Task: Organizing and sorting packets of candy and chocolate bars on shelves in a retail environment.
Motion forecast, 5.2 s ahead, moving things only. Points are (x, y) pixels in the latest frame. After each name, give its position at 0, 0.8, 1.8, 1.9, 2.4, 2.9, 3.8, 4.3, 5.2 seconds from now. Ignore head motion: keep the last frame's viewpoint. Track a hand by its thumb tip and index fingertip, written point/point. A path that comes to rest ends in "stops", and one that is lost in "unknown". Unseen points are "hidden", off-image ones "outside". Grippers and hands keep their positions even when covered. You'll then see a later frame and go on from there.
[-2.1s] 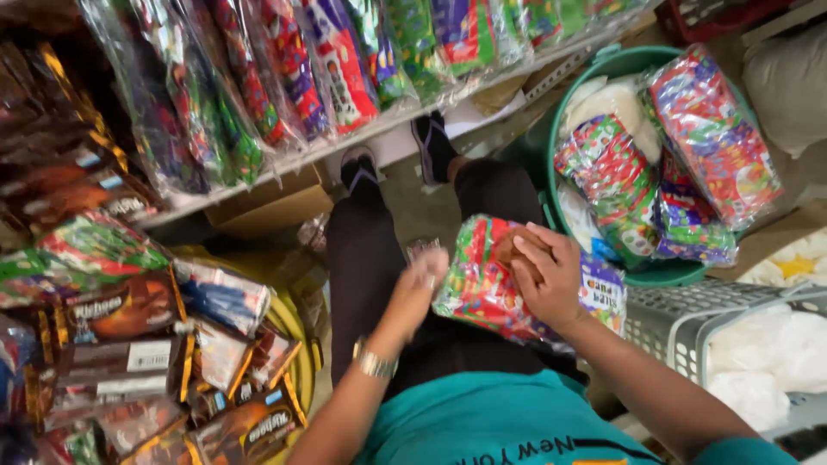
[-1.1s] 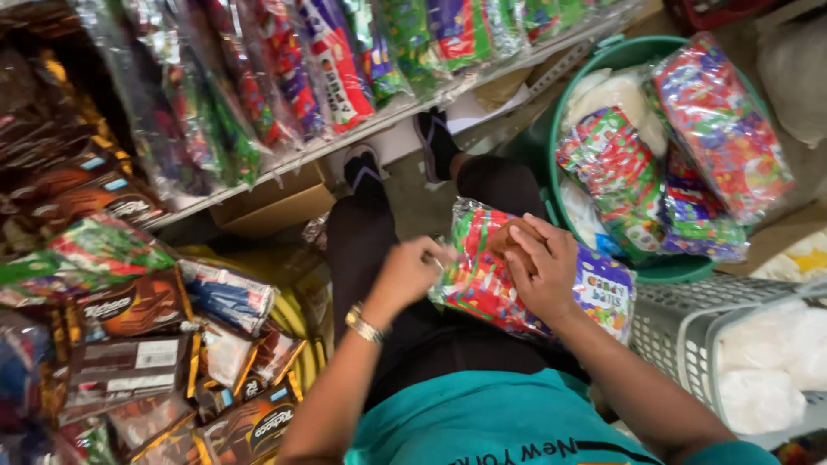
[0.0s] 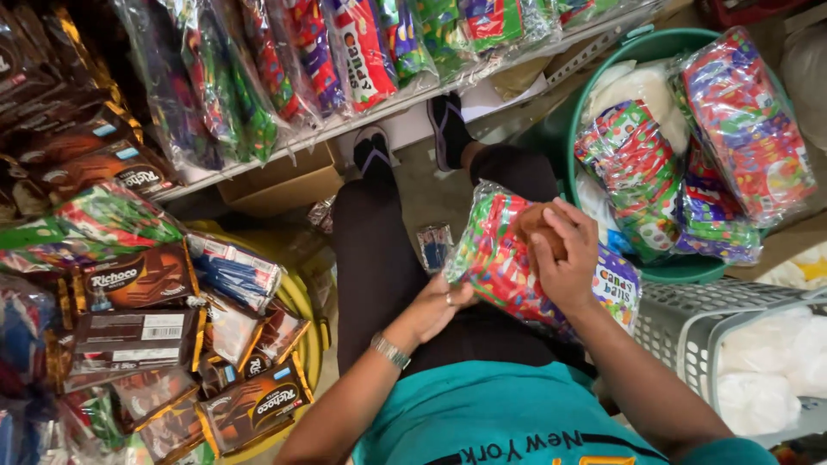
colorful Candy Balls pack: (540, 265) (524, 270) (526, 271) (527, 283) (520, 274) (521, 278) (523, 275) (522, 275) (517, 269)
brown wiping cloth: (536, 226) (511, 249) (460, 239) (472, 200) (482, 171) (505, 225) (470, 236) (464, 232) (486, 166)
left hand: (472, 287)/(475, 252) (464, 263)/(459, 225) (425, 245)/(456, 225) (426, 248)/(448, 219) (435, 254)/(450, 221) (450, 265)/(467, 200) (445, 269)/(454, 196) (446, 279)/(452, 197) (439, 272)/(446, 201)
right hand: (534, 237)/(546, 214) (509, 262)/(511, 240) (475, 268)/(465, 270) (475, 225)/(468, 228) (478, 196)/(470, 192) (522, 224)/(513, 232) (481, 251)/(474, 253) (469, 238)/(458, 245) (508, 169)/(486, 146)

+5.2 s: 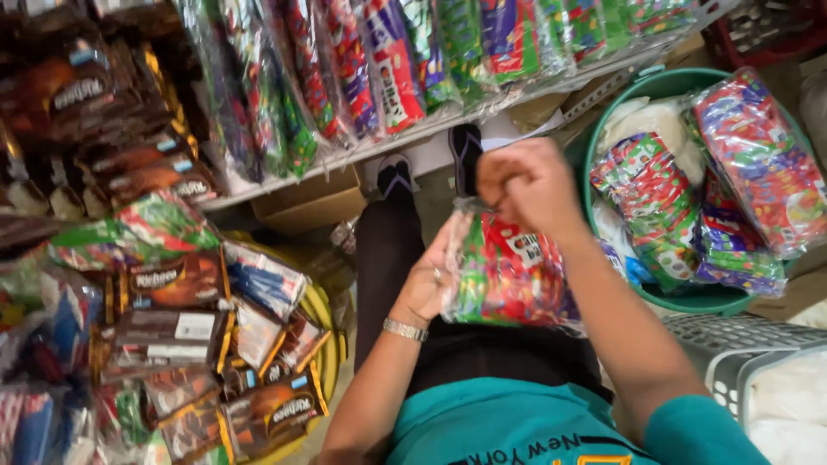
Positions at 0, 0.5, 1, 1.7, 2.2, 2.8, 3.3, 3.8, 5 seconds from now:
colorful Candy Balls pack: (530, 274) (540, 269) (554, 266) (550, 251) (530, 250) (547, 252) (547, 265) (518, 276) (489, 255)
brown wiping cloth: (499, 178) (452, 307) (503, 253) (526, 275) (586, 249) (619, 206) (538, 210) (570, 210) (539, 184)
left hand: (456, 278)/(462, 212) (446, 265)/(482, 281) (464, 276)/(468, 255) (487, 265)/(473, 235) (495, 272)/(477, 240) (484, 231)/(486, 227) (480, 263)/(485, 242) (469, 258)/(472, 237) (531, 273)/(530, 229)
right hand: (520, 181)/(498, 160) (463, 321)/(444, 303) (497, 285)/(493, 251) (523, 287)/(518, 269) (580, 260)/(588, 234) (610, 237)/(619, 194) (539, 238)/(535, 215) (577, 221)/(574, 204) (550, 193)/(544, 170)

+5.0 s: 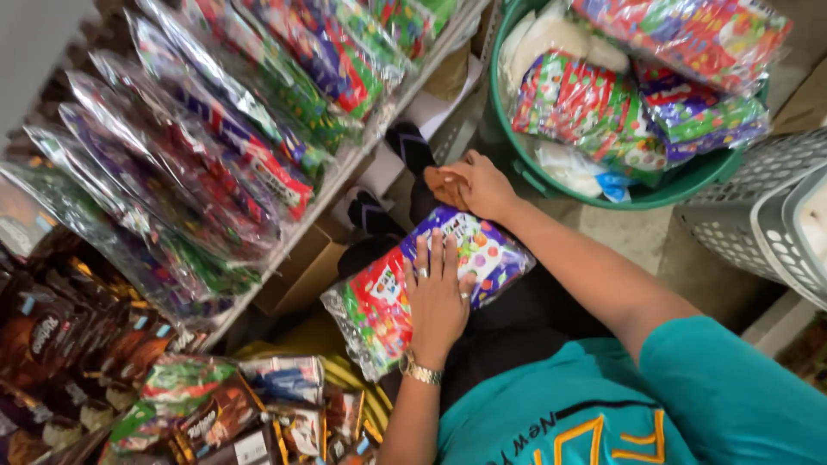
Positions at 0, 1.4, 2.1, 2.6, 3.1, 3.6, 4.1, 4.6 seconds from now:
colorful Candy Balls pack: (426, 284) (432, 273) (430, 276) (421, 294) (460, 258) (462, 264) (453, 248) (451, 245)
brown wiping cloth: (446, 185) (424, 337) (527, 216) (516, 256) (577, 280) (606, 252) (476, 207) (459, 222)
left hand: (472, 278)/(450, 240) (452, 260)/(426, 218) (441, 251)/(416, 218) (364, 262)/(344, 244) (418, 278)/(378, 259) (402, 287)/(390, 257) (425, 272)/(449, 247) (472, 263)/(475, 256)
right hand: (460, 185)/(442, 170) (445, 338)/(429, 343) (539, 226)/(524, 222) (519, 250)/(495, 246) (588, 270)/(560, 264) (604, 245)/(573, 236) (474, 206)/(478, 188) (461, 234)/(458, 205)

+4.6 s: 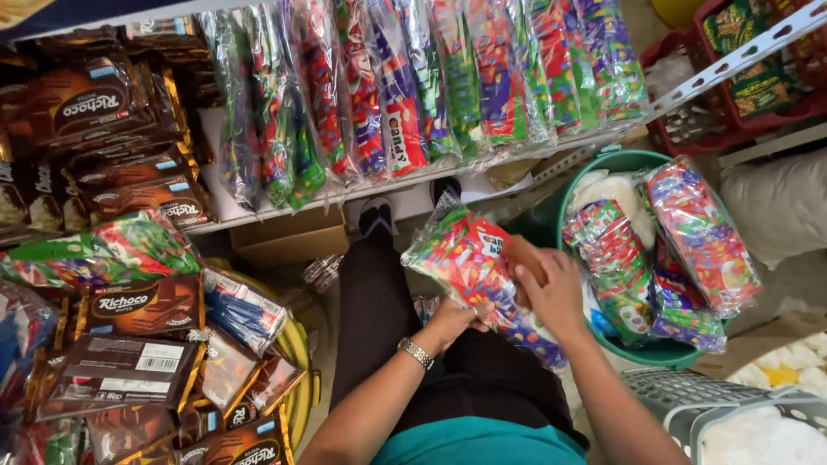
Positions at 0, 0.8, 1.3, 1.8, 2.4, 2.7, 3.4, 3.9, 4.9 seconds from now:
colorful Candy Balls pack: (491, 278) (494, 271) (494, 280) (506, 278) (524, 317) (517, 323) (527, 317) (518, 319) (523, 308)
brown wiping cloth: (523, 262) (502, 288) (528, 254) (544, 337) (521, 318) (518, 264) (499, 294) (550, 289) (461, 288)
left hand: (490, 304)/(491, 302) (486, 314)/(488, 304) (487, 315)/(485, 315) (493, 319)/(492, 316) (503, 360)/(504, 351) (507, 356)/(508, 350) (472, 307)/(479, 288) (481, 300)/(481, 280) (464, 310)/(465, 272)
right hand: (520, 272)/(530, 250) (501, 291)/(503, 276) (530, 254)/(534, 242) (541, 343)/(547, 323) (522, 322)/(529, 303) (522, 265)/(526, 254) (501, 307)/(499, 287) (552, 290)/(555, 278) (466, 293)/(458, 278)

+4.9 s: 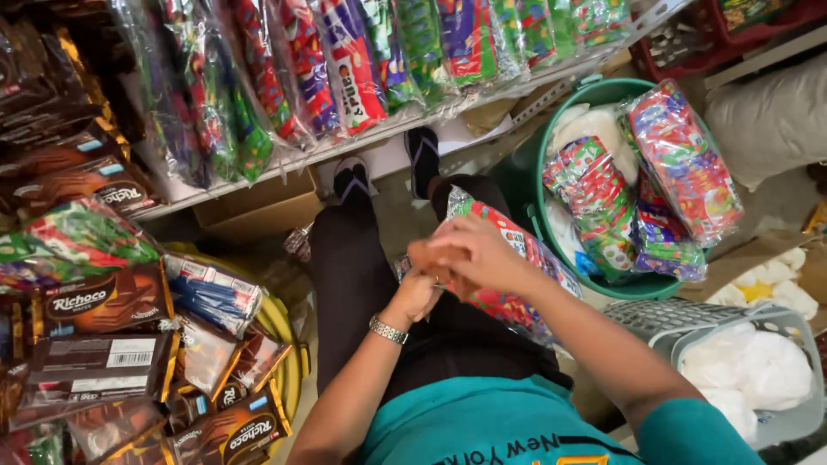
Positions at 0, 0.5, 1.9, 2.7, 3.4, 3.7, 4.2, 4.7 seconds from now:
colorful Candy Balls pack: (504, 271) (501, 278) (540, 252) (515, 254) (509, 250) (514, 254) (504, 250) (512, 251)
brown wiping cloth: (437, 258) (454, 222) (541, 299) (531, 215) (542, 216) (532, 243) (557, 228) (570, 296)
left hand: (445, 277)/(443, 237) (439, 278)/(440, 230) (469, 239)/(494, 247) (465, 238)/(477, 237) (468, 250)/(478, 250) (480, 257)/(484, 255) (489, 265)/(484, 252) (487, 265)/(482, 254)
right hand: (442, 264)/(433, 248) (459, 223)/(454, 210) (541, 281)/(543, 253) (535, 212)/(544, 190) (546, 224)/(546, 208) (535, 251)/(534, 234) (557, 236)/(564, 221) (568, 304)/(575, 293)

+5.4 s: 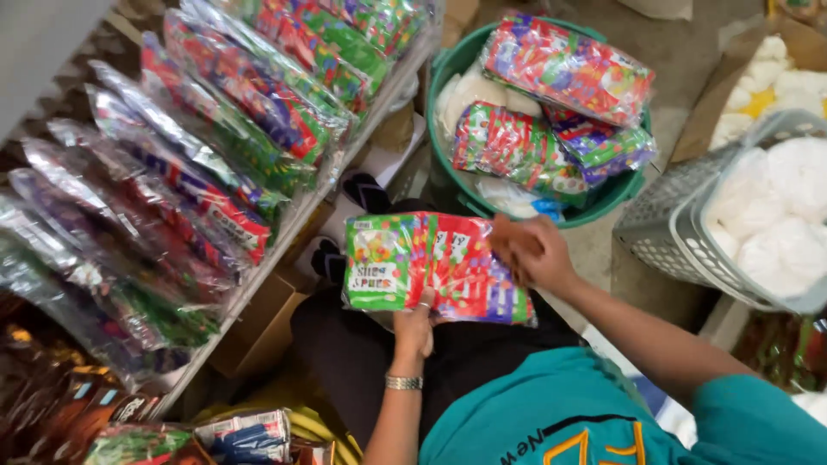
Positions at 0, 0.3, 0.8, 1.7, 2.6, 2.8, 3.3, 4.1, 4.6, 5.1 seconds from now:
colorful Candy Balls pack: (439, 267) (437, 276) (453, 282) (451, 273) (422, 294) (423, 278) (421, 289) (412, 288) (424, 273) (422, 271)
brown wiping cloth: (513, 240) (461, 265) (459, 233) (400, 319) (356, 276) (350, 304) (352, 267) (335, 328) (383, 231) (356, 290)
left hand: (430, 290)/(424, 278) (437, 296)/(431, 283) (446, 299)/(445, 293) (369, 296)/(398, 277) (340, 322)/(353, 279) (348, 310)/(375, 275) (335, 326)/(354, 279) (339, 324)/(376, 282) (323, 296)/(360, 260) (368, 288)/(382, 272)
right hand: (512, 247)/(518, 231) (463, 274)/(459, 265) (464, 240)/(460, 218) (405, 313)/(392, 304) (364, 277)/(352, 263) (354, 312)/(345, 291) (352, 269)/(345, 249) (341, 339)/(328, 318) (373, 229)/(375, 217) (362, 289)/(351, 273)

